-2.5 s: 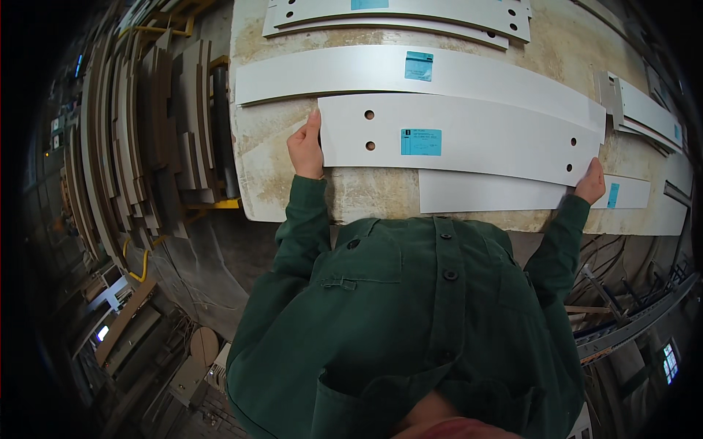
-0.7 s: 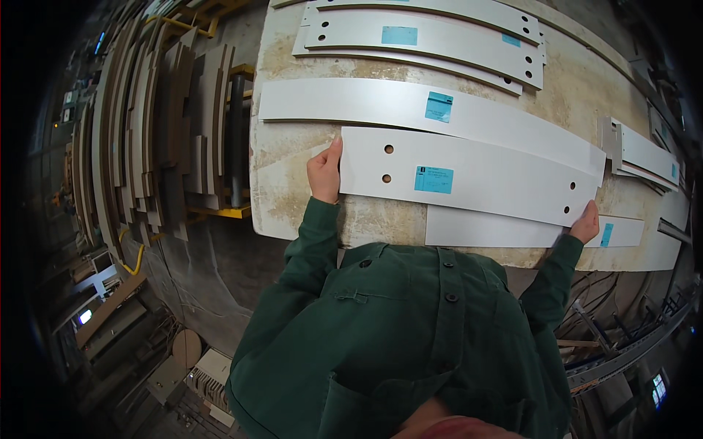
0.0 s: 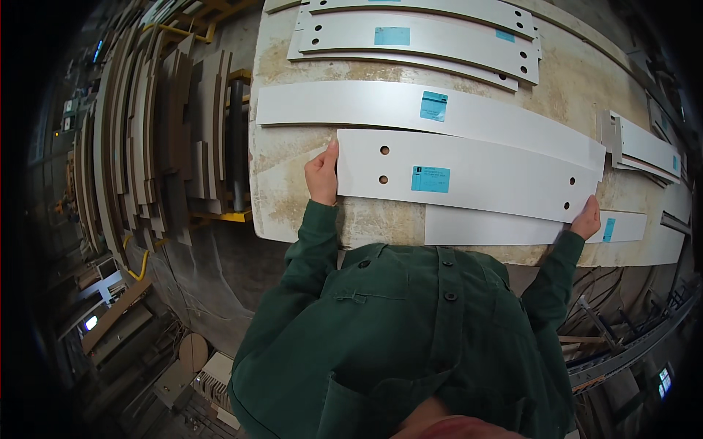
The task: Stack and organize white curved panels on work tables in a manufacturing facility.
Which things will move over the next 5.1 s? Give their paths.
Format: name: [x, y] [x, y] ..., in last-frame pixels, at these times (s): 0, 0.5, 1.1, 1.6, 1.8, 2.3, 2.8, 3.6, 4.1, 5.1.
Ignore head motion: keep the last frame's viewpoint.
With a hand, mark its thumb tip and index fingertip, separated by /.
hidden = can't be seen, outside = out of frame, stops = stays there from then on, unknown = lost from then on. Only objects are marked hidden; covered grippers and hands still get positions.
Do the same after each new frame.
wide white panel with four holes and blue label: [475, 175] [475, 174] [475, 164] [482, 131] [480, 127] [479, 125] [479, 123] [481, 126] [480, 128] [478, 132]
left hand: [332, 144]/[344, 152] [332, 144]/[343, 151] [322, 126]/[333, 137] [347, 102]/[334, 120] [347, 101]/[333, 116] [345, 100]/[334, 116] [341, 99]/[335, 111] [429, 161]/[460, 96] [448, 141]/[458, 82] [383, 22]/outside

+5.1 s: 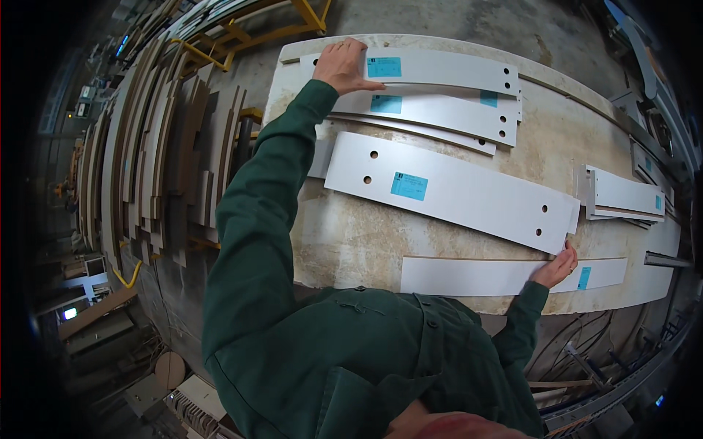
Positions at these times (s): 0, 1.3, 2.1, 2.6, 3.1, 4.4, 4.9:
narrow white panel with four holes and blue label: [417, 67] [431, 133] [430, 136] [428, 138] stops
left hand: [380, 88]/[362, 52] [389, 157]/[372, 112] [390, 161]/[374, 114] unknown

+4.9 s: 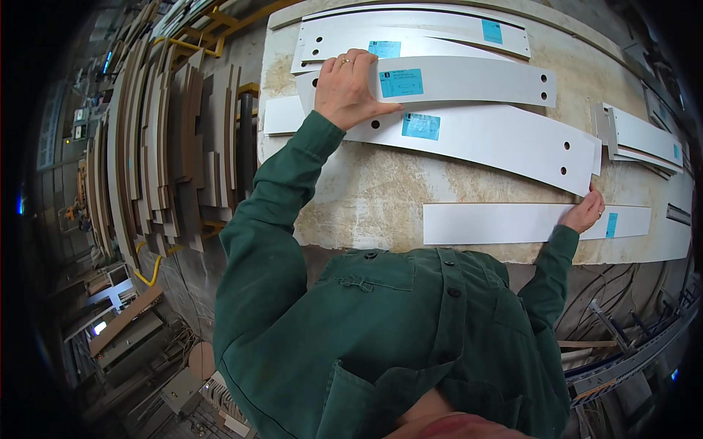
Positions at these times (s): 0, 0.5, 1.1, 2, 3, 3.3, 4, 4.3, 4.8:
narrow white panel with four holes and blue label: [432, 79] [432, 79] [432, 79] [433, 79] [441, 55] [439, 61] stops

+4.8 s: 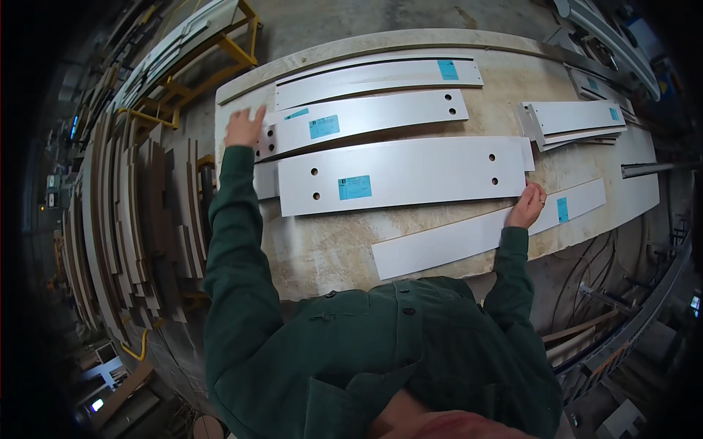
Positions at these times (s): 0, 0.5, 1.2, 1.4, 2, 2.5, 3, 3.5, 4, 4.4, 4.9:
left hand: [262, 111]/[248, 111] [266, 293]/[258, 294] [247, 338]/[250, 335] [208, 318]/[210, 315] [221, 249]/[222, 246] [212, 154]/[217, 154] [183, 107]/[188, 111] [174, 76]/[178, 82] [152, 77]/[155, 82] [148, 83]/[151, 87] [133, 89]/[136, 91]
right hand: [532, 186]/[528, 182] [534, 183]/[530, 176] [233, 229]/[232, 225] [229, 229]/[228, 224] [232, 228]/[231, 223] [210, 175]/[219, 177] [197, 74]/[207, 68] [189, 34]/[193, 31] [152, 63]/[156, 62] [155, 58]/[160, 56] [162, 53]/[163, 48]

